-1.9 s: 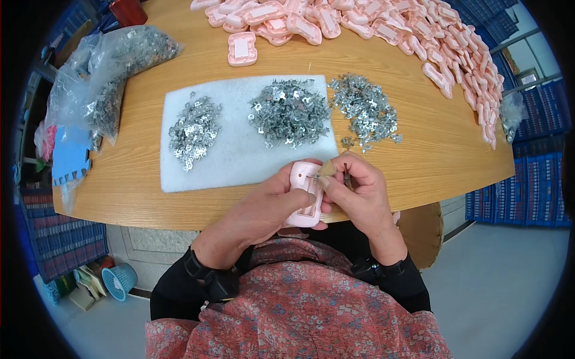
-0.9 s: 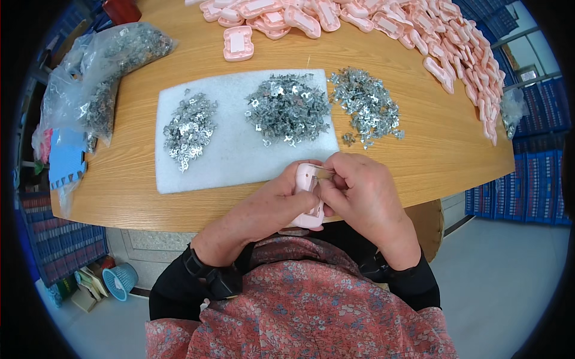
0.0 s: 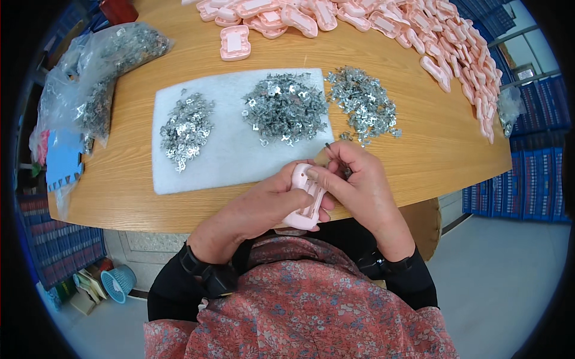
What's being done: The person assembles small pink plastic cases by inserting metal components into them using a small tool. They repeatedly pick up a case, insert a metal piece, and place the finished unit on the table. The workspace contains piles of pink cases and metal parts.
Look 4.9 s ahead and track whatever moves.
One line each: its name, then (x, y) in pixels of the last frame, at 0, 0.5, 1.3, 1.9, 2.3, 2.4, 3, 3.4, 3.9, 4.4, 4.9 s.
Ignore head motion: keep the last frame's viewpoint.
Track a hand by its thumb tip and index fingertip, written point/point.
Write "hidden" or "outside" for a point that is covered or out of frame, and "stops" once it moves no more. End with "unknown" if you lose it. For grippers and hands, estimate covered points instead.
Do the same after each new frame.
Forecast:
pink plastic case: (305, 197) (302, 197) (306, 194) (305, 196) (306, 196) (307, 197) (307, 201) (315, 206) (284, 193) (278, 196) (246, 184)
metal tweezers: (338, 160) (339, 175) (352, 175) (328, 183) (327, 183) (327, 183) (350, 170) (346, 182) (345, 184) (352, 179) (364, 140)
left hand: (316, 193)/(325, 176) (309, 195)/(319, 160) (309, 190)/(316, 156) (308, 179)/(320, 154) (310, 177)/(322, 154) (311, 176)/(321, 152) (303, 176)/(317, 159) (311, 187)/(316, 171) (301, 170)/(319, 178) (289, 172)/(310, 179) (233, 163)/(256, 152)
right hand: (316, 171)/(325, 164) (313, 176)/(315, 171) (326, 177)/(333, 168) (320, 189)/(330, 180) (324, 188)/(338, 181) (325, 186)/(338, 179) (324, 177)/(319, 173) (325, 185)/(326, 175) (316, 186)/(319, 168) (328, 178)/(327, 166) (356, 142)/(359, 132)

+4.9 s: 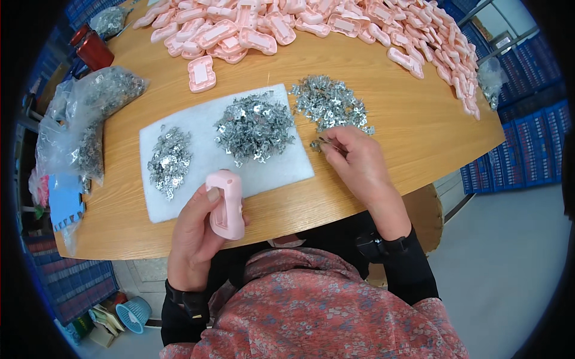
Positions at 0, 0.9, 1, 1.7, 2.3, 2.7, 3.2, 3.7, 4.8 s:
pink plastic case: (226, 205) (214, 234) (215, 231) (215, 210) (205, 206) (191, 227) (191, 233) (187, 233) (209, 200)
metal tweezers: (333, 145) (233, 118) (256, 127) (265, 180) (257, 180) (210, 166) (215, 172) (216, 171) (265, 158)
small metal contact plate: hidden hidden hidden hidden hidden hidden (205, 179) (208, 178) (230, 183)
left hand: (210, 188)/(231, 175) (219, 232)/(236, 207) (221, 230)/(239, 204) (218, 198)/(236, 180) (177, 181)/(219, 171) (165, 204)/(202, 194) (164, 209)/(202, 201) (161, 209)/(199, 199) (223, 190)/(223, 166)
right hand: (326, 149)/(328, 138) (223, 134)/(219, 123) (245, 141)/(241, 130) (253, 186)/(246, 179) (268, 176)/(261, 169) (213, 170)/(206, 160) (222, 176)/(213, 168) (221, 172)/(220, 164) (241, 180)/(244, 175)

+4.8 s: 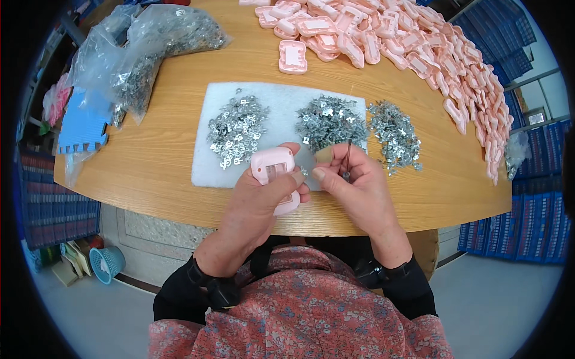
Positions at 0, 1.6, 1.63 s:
pink plastic case: (275, 180) (289, 206) (293, 208)
metal tweezers: (348, 160) (365, 231) (370, 228)
left hand: (299, 175)/(297, 152) (308, 197)/(308, 176) (315, 204)/(315, 183)
right hand: (318, 172)/(319, 168) (342, 230)/(345, 222) (348, 225)/(352, 218)

